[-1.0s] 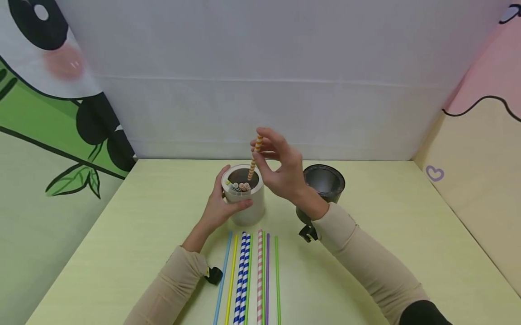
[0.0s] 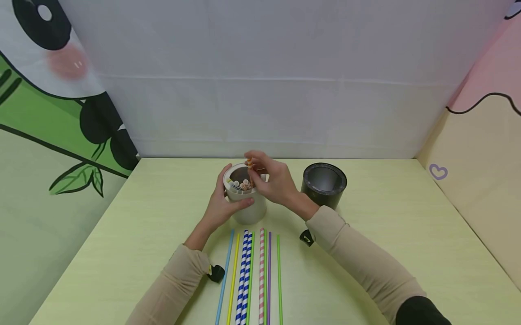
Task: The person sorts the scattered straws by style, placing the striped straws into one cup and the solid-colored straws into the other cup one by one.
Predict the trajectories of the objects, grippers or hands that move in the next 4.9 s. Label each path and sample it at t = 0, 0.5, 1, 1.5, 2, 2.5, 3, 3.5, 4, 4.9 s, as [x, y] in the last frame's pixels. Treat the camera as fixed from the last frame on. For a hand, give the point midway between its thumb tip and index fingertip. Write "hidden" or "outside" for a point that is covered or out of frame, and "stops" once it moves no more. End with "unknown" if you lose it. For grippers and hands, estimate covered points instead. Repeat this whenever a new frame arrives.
orange and white striped straw: [250, 172] [248, 174] [244, 180] stops
right hand: [240, 164] [239, 170] [246, 169] [262, 177] [266, 192] [253, 243] [246, 300] [248, 320] [250, 324] [247, 322]

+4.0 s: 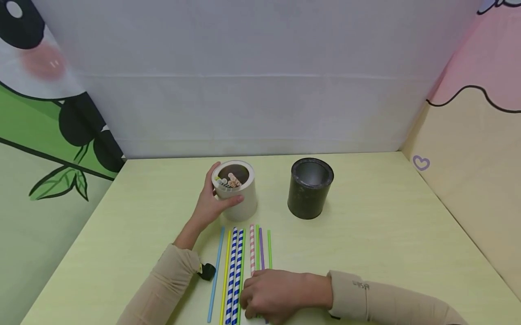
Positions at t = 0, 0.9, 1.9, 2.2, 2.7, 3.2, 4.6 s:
pink and white striped straw: [252, 267] [247, 262] [246, 224] [249, 219] [263, 197] [277, 160] [245, 162]
right hand: [242, 320] [238, 318] [238, 272] [239, 266] [245, 234] [277, 154] [240, 145]

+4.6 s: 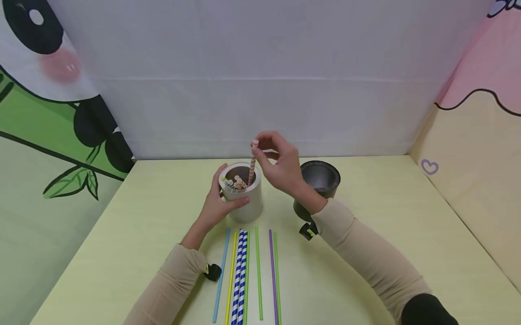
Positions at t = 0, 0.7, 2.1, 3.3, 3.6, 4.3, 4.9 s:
pink and white striped straw: [252, 163] [249, 172] [246, 176] stops
right hand: [247, 147] [241, 162] [238, 157] [224, 199] [217, 232] [221, 274] [228, 300]

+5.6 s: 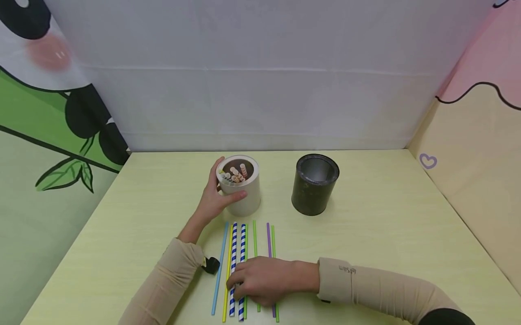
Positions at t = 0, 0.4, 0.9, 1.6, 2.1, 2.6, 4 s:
blue and white striped straw: [243, 272] [242, 272] [242, 272] [239, 255] [240, 250] [241, 244] [282, 171]
right hand: [232, 298] [231, 299] [232, 298] [229, 281] [230, 279] [232, 272] [272, 170]

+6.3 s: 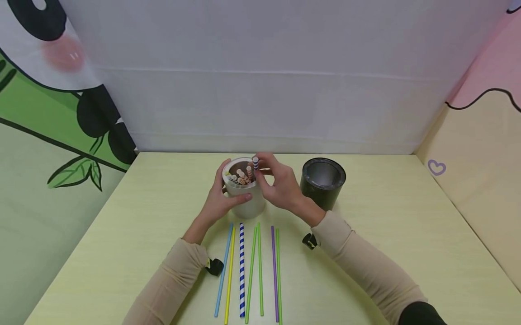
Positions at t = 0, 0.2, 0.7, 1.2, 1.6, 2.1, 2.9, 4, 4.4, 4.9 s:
right hand: [247, 166] [245, 169] [243, 171] [248, 171] [255, 173] [253, 184] [238, 253] [236, 312] [235, 317] [231, 319]

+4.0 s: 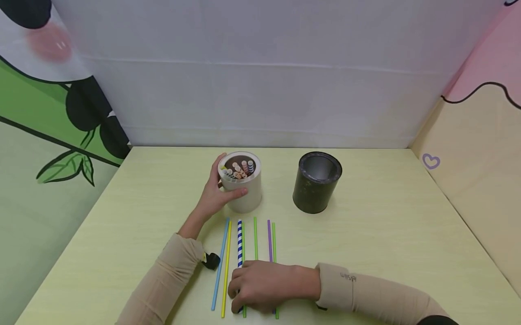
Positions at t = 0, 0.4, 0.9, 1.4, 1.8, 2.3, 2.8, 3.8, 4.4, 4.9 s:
blue and white striped straw: [240, 262] [237, 264] [236, 265] [238, 255] [241, 239] [254, 206] [281, 168] [261, 152] [257, 156] [252, 159]
right hand: [232, 307] [232, 312] [227, 313] [225, 306] [226, 291] [233, 255] [270, 169] [262, 136] [253, 140] [244, 147]

